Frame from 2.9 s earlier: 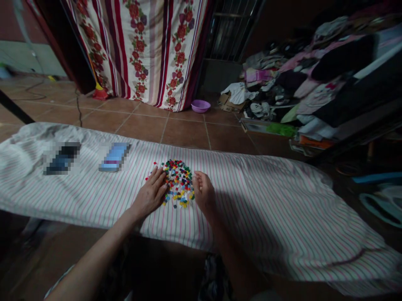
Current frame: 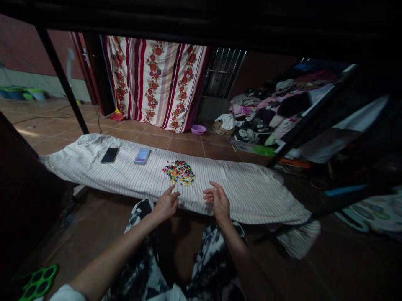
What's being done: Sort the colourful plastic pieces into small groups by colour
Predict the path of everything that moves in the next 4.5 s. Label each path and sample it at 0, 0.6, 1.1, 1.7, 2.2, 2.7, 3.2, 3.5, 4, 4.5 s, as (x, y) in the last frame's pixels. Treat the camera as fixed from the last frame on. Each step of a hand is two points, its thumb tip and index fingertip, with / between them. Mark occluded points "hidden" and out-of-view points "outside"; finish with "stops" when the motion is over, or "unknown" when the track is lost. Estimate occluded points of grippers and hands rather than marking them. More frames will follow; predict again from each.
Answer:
dark green plastic piece: hidden hidden hidden hidden (194, 182) (204, 170) (203, 164) stops
left hand: (176, 199)/(180, 195) (173, 198)/(175, 190) (167, 186)/(167, 182) (164, 173)/(162, 173) stops
right hand: (215, 187)/(209, 184) (212, 197)/(208, 194) (199, 190)/(196, 188) (193, 183)/(191, 182) (196, 185)/(194, 183) (205, 173)/(202, 171) (204, 165)/(203, 164) (204, 167)/(202, 165) (206, 167)/(202, 166) (187, 172)/(184, 173)

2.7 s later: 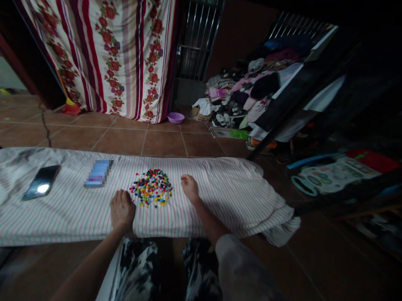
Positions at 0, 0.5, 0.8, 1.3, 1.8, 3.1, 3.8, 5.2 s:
dark green plastic piece: (182, 178) (181, 168) stops
pink plastic piece: hidden hidden hidden hidden hidden (173, 176) (197, 168) (196, 169)
right hand: (184, 182)/(180, 179) (183, 169)/(181, 167) (183, 170)/(181, 168) (185, 172)/(181, 169) (162, 183)/(158, 185) (173, 177)/(171, 178) (198, 168)/(197, 168) (174, 186)/(170, 185)

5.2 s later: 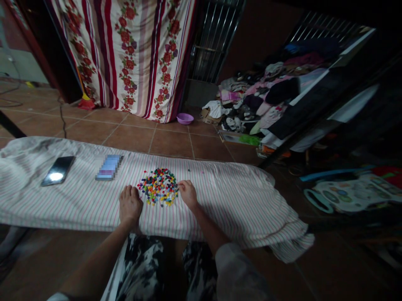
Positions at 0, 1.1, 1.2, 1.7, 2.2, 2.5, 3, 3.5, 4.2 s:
right hand: (181, 187)/(177, 186) (225, 176)/(227, 172) (227, 175)/(228, 170) (229, 173)/(231, 169) (204, 194)/(204, 184) (197, 208)/(195, 197) (182, 184)/(180, 177) (164, 184)/(163, 177) (163, 175)/(162, 169)

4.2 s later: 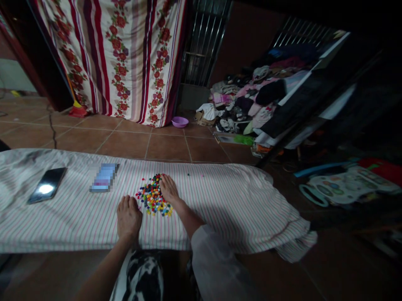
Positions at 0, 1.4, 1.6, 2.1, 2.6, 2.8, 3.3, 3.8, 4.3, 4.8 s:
dark brown plastic piece: hidden (167, 193) (167, 194) (178, 179) (179, 173) stops
pale grey plastic piece: hidden hidden hidden hidden hidden hidden hidden (166, 180) (179, 184) (191, 189)
right hand: (161, 182)/(160, 176) (172, 198)/(166, 197) (170, 198)/(166, 196) (180, 182)/(177, 180) (181, 174)/(180, 174) (181, 175)/(180, 174) (169, 181)/(167, 180) (167, 182)/(165, 181) (180, 186)/(178, 185) (191, 191)/(188, 190)

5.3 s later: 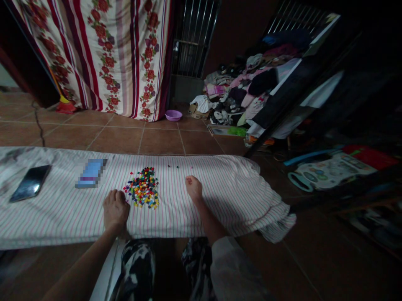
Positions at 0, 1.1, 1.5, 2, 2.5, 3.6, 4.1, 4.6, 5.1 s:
pale grey plastic piece: (187, 179) (206, 169) (203, 167) stops
light green plastic piece: hidden hidden hidden hidden (154, 193) (175, 184) (177, 184) (175, 182) (172, 177)
right hand: (187, 181)/(185, 179) (209, 172)/(205, 169) (183, 186)/(180, 183) (162, 195)/(159, 194) (158, 196)/(153, 195) (176, 183)/(174, 181) (179, 186)/(176, 184) (176, 183)/(175, 183) (173, 178)/(171, 178)

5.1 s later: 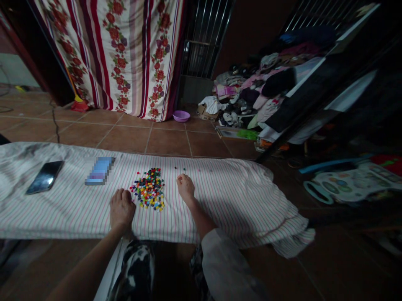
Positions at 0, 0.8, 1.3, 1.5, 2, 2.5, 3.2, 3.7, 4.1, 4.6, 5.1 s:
dark grey plastic piece: hidden hidden hidden hidden hidden hidden (156, 187) (159, 187) (173, 181) (189, 183) (189, 182)
right hand: (179, 180)/(177, 180) (175, 183)/(173, 182) (166, 188)/(163, 183) (166, 188)/(163, 184) (164, 190)/(159, 185) (159, 186)/(159, 186) (156, 190)/(156, 187) (160, 188)/(158, 187) (176, 184)/(173, 183) (192, 183)/(190, 183) (191, 184)/(190, 184)

